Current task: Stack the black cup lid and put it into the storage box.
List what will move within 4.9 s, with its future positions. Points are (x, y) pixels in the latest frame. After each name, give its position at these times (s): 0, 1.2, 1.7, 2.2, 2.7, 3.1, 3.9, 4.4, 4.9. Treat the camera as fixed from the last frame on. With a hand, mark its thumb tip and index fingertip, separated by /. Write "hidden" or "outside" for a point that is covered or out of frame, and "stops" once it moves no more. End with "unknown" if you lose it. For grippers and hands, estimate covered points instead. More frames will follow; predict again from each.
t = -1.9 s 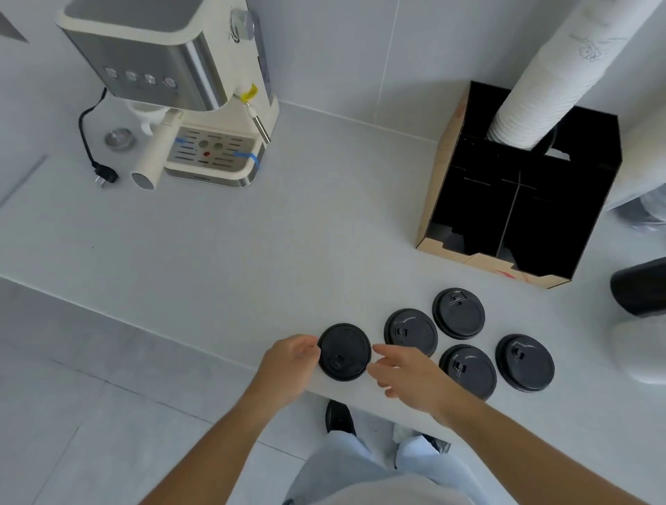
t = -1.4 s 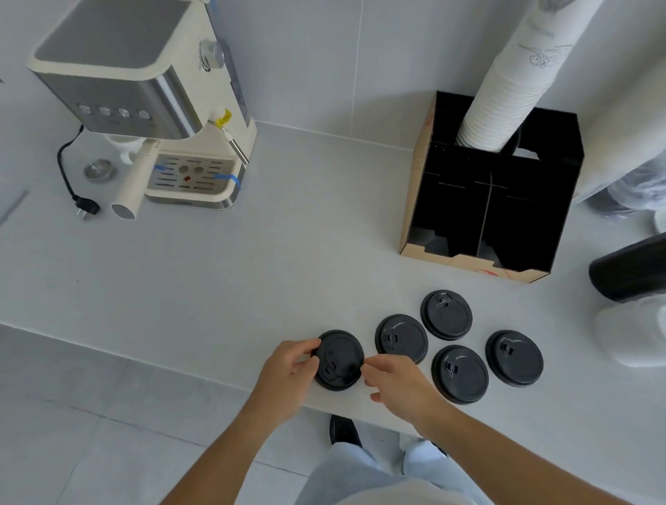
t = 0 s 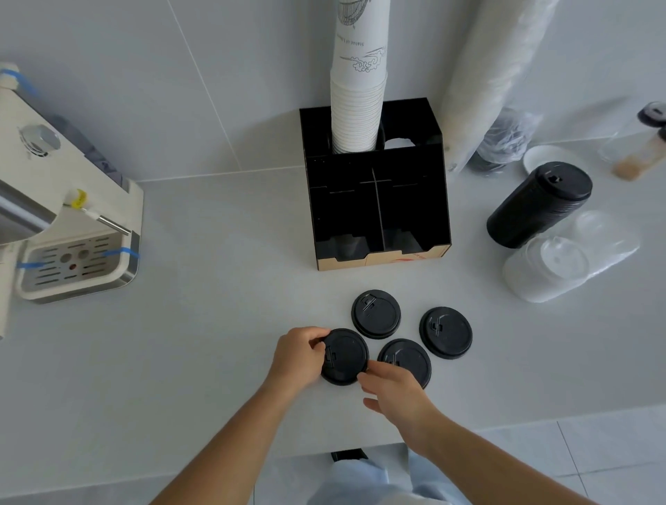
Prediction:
black cup lid: (343, 355) (400, 387) (413, 387) (404, 355) (404, 369) (390, 342) (376, 307) (435, 296) (456, 326)
left hand: (317, 344)/(330, 332) (379, 367)/(384, 348) (394, 401)/(386, 384) (392, 371)/(385, 360) (387, 376)/(388, 367) (371, 342)/(378, 333) (362, 312)/(373, 304) (419, 299)/(420, 286) (444, 331)/(440, 319)
right hand: (357, 379)/(350, 382) (418, 390)/(414, 375) (432, 390)/(430, 369) (422, 359)/(415, 334) (420, 365)/(422, 348) (409, 331)/(411, 326) (391, 300)/(391, 293) (450, 292)/(450, 285) (471, 321)/(469, 313)

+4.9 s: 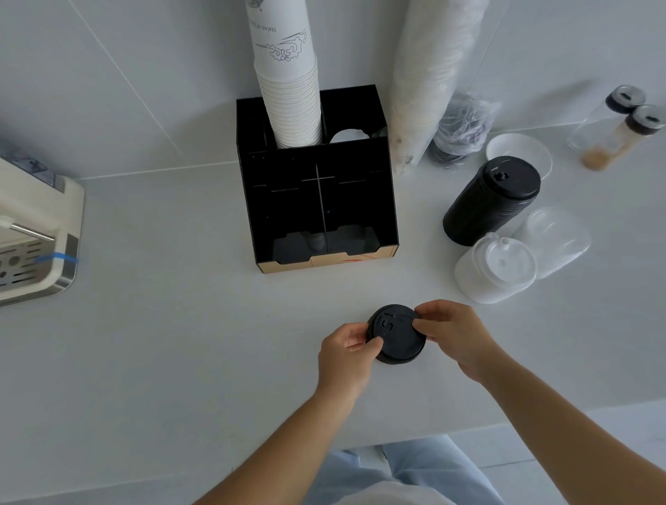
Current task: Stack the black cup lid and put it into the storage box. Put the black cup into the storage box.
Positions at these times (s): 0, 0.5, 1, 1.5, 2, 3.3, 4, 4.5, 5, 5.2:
black cup lid: (395, 332) (392, 336) (391, 337) (386, 324) (344, 272) (288, 230) stops
left hand: (381, 339)/(377, 327) (375, 338)/(379, 326) (378, 338)/(382, 340) (372, 321)/(367, 314) (321, 280)/(314, 270) (236, 211)/(267, 222) (223, 220)/(261, 243) (228, 239)/(276, 246) (337, 202)/(368, 216) (386, 192)/(405, 210)
right hand: (413, 326)/(412, 318) (410, 328)/(409, 322) (411, 327)/(407, 332) (407, 319)/(407, 312) (365, 265)/(362, 254) (281, 177)/(302, 205) (311, 163)/(311, 194) (378, 159)/(352, 189) (516, 134)/(468, 162) (565, 114)/(526, 138)

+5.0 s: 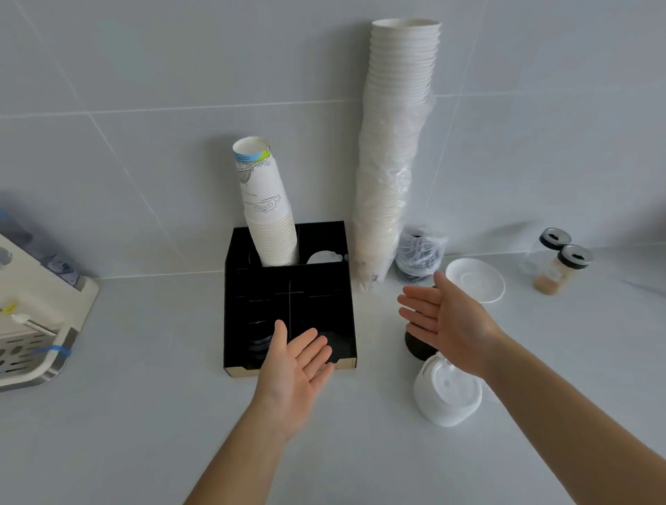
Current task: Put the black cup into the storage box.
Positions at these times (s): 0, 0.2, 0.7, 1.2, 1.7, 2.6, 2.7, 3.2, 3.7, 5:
tall black ribbed cup-like stack of lids: (419, 343) (419, 343) (445, 314) (451, 311) (437, 296) (289, 297) (275, 296) (251, 299) (250, 310) (263, 314)
left hand: (285, 322)/(319, 333) (329, 314)/(353, 328) (396, 318)/(399, 337) (412, 318)/(426, 337) (395, 312)/(411, 325) (238, 333)/(267, 334) (224, 330)/(254, 333) (210, 322)/(234, 329) (215, 320)/(237, 332) (235, 313)/(258, 318)
right hand: (430, 275)/(400, 293) (466, 263)/(443, 277) (453, 303)/(443, 287) (467, 296)/(456, 292) (455, 276)/(442, 276) (304, 268)/(296, 274) (289, 267)/(281, 273) (255, 272)/(254, 276) (252, 285)/(253, 290) (266, 296)/(263, 295)

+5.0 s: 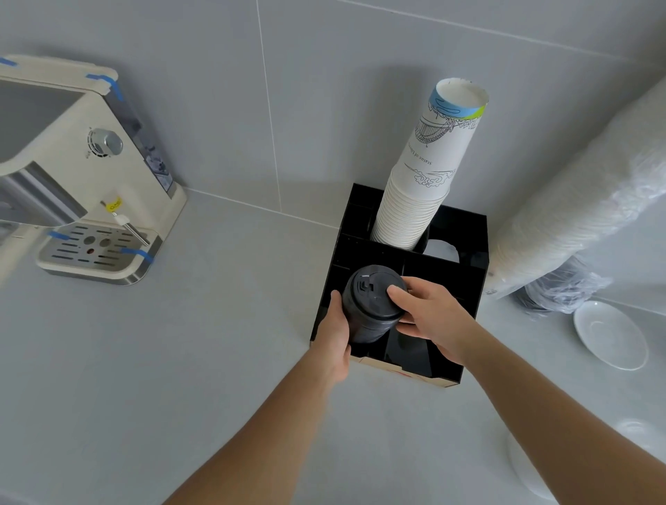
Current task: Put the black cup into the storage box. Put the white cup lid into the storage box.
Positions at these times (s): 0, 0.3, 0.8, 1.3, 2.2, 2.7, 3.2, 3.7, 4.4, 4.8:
tall black ribbed cup-like stack of lids: (371, 302) (365, 299) (364, 298) (358, 296) (353, 294) stops
stack of white cup lids: (526, 465) (526, 465) (526, 465) (526, 465) (526, 465) (526, 465) (526, 465) (531, 448) (529, 433) (538, 388)
left hand: (340, 290)/(356, 298) (333, 291)/(355, 293) (343, 292)/(346, 297) (335, 287)/(340, 298) (309, 328)/(331, 333) (404, 382)/(419, 397) (536, 446)/(523, 444) (597, 470)/(572, 462) (594, 462)/(552, 436) (616, 426)/(561, 384)
right hand: (390, 288)/(380, 282) (380, 282)/(373, 275) (379, 279)/(372, 274) (374, 275)/(370, 270) (457, 304)/(438, 299) outside/(637, 446) outside (611, 501)/(594, 478) (625, 497)/(588, 464) (663, 439)/(601, 401)

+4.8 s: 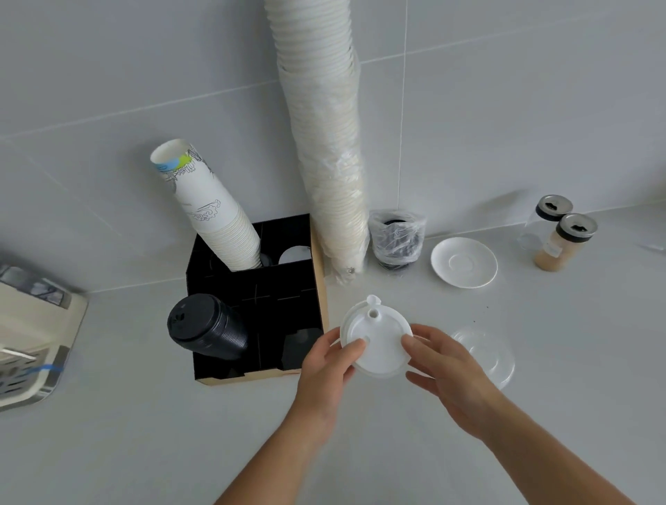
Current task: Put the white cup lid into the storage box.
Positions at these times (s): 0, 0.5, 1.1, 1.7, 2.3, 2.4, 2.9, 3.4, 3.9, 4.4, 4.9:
stack of white cup lids: (376, 337) (324, 283) (281, 236) (288, 231) (287, 240) stops
left hand: (366, 346)/(359, 328) (294, 290)/(299, 277) (259, 241)/(263, 241) (264, 226)/(273, 226) (273, 238)/(279, 244) (271, 235)/(279, 243) (252, 251)/(262, 251) (298, 302)/(316, 296) (417, 348)/(414, 344) (471, 360)/(457, 346) (471, 359)/(444, 350)
right hand: (404, 340)/(400, 327) (331, 272)/(337, 262) (288, 229)/(292, 242) (289, 229)/(295, 237) (289, 242)/(300, 250) (290, 237)/(297, 249) (317, 218)/(308, 230) (476, 249)/(448, 257) (549, 316)/(537, 314) (499, 361)/(500, 346) (496, 363)/(495, 353)

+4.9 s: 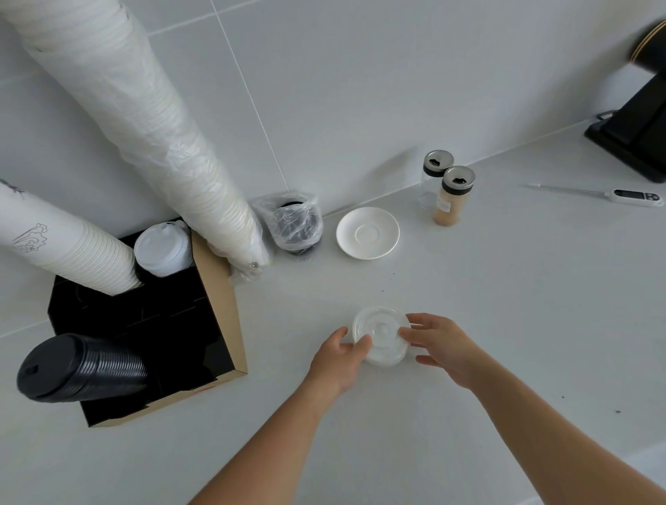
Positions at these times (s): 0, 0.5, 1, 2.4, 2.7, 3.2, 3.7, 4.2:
stack of translucent plastic lids: (380, 335) (361, 343) (261, 357) (164, 354) (157, 356) (178, 347) (186, 338) (165, 346)
left hand: (370, 334)/(353, 328) (352, 347)/(348, 341) (248, 366)/(248, 348) (149, 357)/(174, 359) (158, 365)/(171, 364) (174, 354)/(187, 359) (182, 335)/(198, 341) (160, 350)/(180, 356)
right hand: (397, 331)/(400, 319) (383, 340)/(375, 329) (284, 352)/(276, 335) (175, 345)/(180, 314) (193, 327)/(197, 308) (208, 328)/(194, 328) (212, 327)/(207, 324) (188, 324)/(181, 324)

